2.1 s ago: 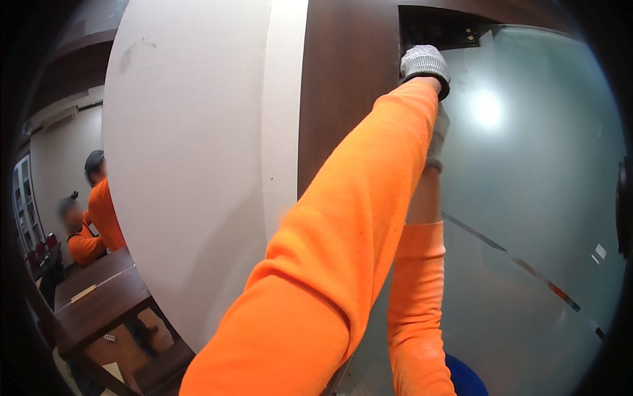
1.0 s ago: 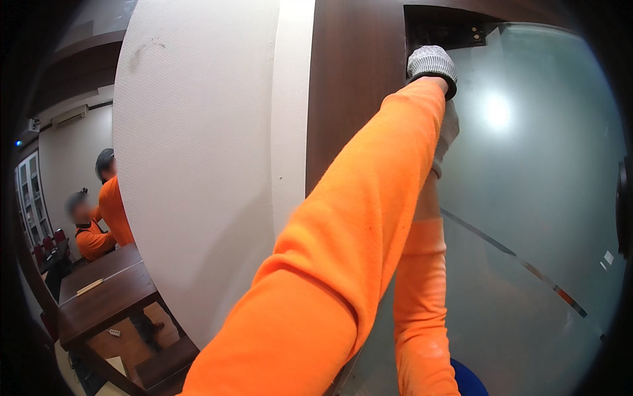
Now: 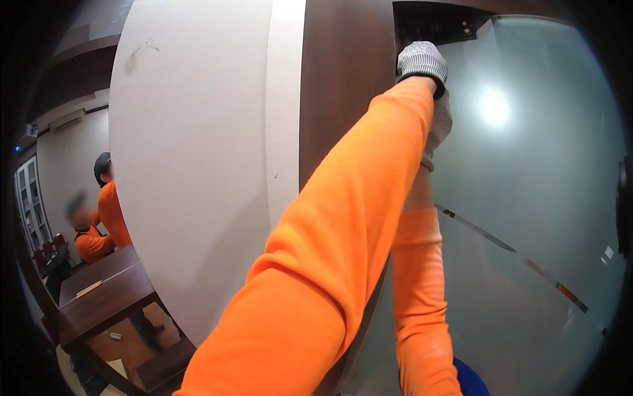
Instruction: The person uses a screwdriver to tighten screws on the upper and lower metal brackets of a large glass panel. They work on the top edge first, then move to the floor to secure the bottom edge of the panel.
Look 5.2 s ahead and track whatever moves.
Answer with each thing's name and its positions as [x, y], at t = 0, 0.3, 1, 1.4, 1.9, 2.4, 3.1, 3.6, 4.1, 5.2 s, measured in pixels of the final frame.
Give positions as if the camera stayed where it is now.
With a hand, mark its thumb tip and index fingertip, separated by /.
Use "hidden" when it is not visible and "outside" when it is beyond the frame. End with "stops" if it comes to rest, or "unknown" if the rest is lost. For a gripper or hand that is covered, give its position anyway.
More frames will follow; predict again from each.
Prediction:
red and yellow screwdriver: hidden hidden hidden [441, 126] [385, 316] [365, 345] [364, 348] [375, 349] [347, 326] [323, 322]
left hand: [433, 61]/[424, 60] [434, 63]/[425, 62] [432, 59]/[424, 58] [425, 42]/[416, 47] [407, 34]/[404, 37] [420, 35]/[416, 39] [434, 35]/[427, 40] [389, 109]/[389, 97] outside outside

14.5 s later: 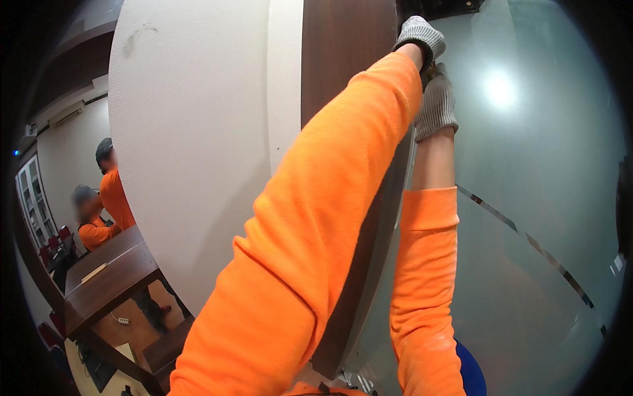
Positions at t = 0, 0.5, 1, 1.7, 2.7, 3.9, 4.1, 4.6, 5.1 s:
red and yellow screwdriver: [431, 73] [435, 130] [432, 201] [364, 287] [355, 291] outside outside outside hidden
left hand: [430, 47]/[423, 42] [433, 28]/[423, 25] [421, 0]/[412, 4] outside [403, 26]/[392, 17] [176, 372]/[174, 371] [175, 369]/[173, 369] [176, 371]/[174, 369] [181, 387]/[178, 385]
right hand: [427, 56]/[413, 51] [430, 70]/[413, 68] [428, 232]/[426, 220] [371, 310]/[376, 296] [369, 311]/[372, 300] outside outside outside unknown

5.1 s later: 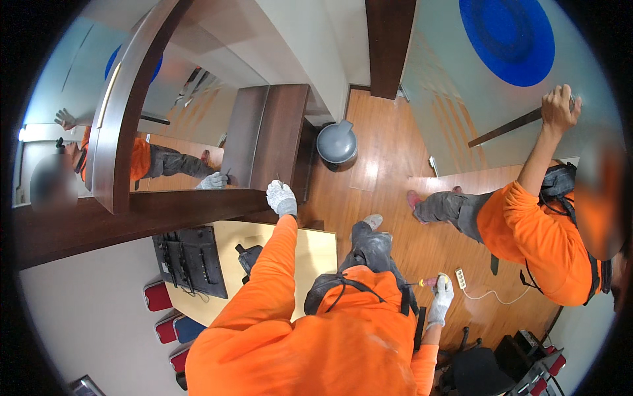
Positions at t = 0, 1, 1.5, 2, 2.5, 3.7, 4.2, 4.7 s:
red and yellow screwdriver: [426, 283] [462, 294] [508, 335] [531, 298] [582, 215] [547, 53] [534, 29] outside
left hand: [284, 185]/[280, 185] [389, 225]/[386, 220] [490, 310]/[492, 305] [536, 270]/[534, 265] [569, 214]/[565, 211] [546, 60]/[542, 58] [502, 20]/[495, 20] [488, 0]/[485, 1]
right hand: [443, 277]/[438, 274] [480, 297]/[475, 292] [518, 338]/[515, 334] [533, 294]/[536, 286] [581, 215]/[581, 210] [545, 53]/[542, 52] [528, 25]/[530, 28] outside/[484, 1]

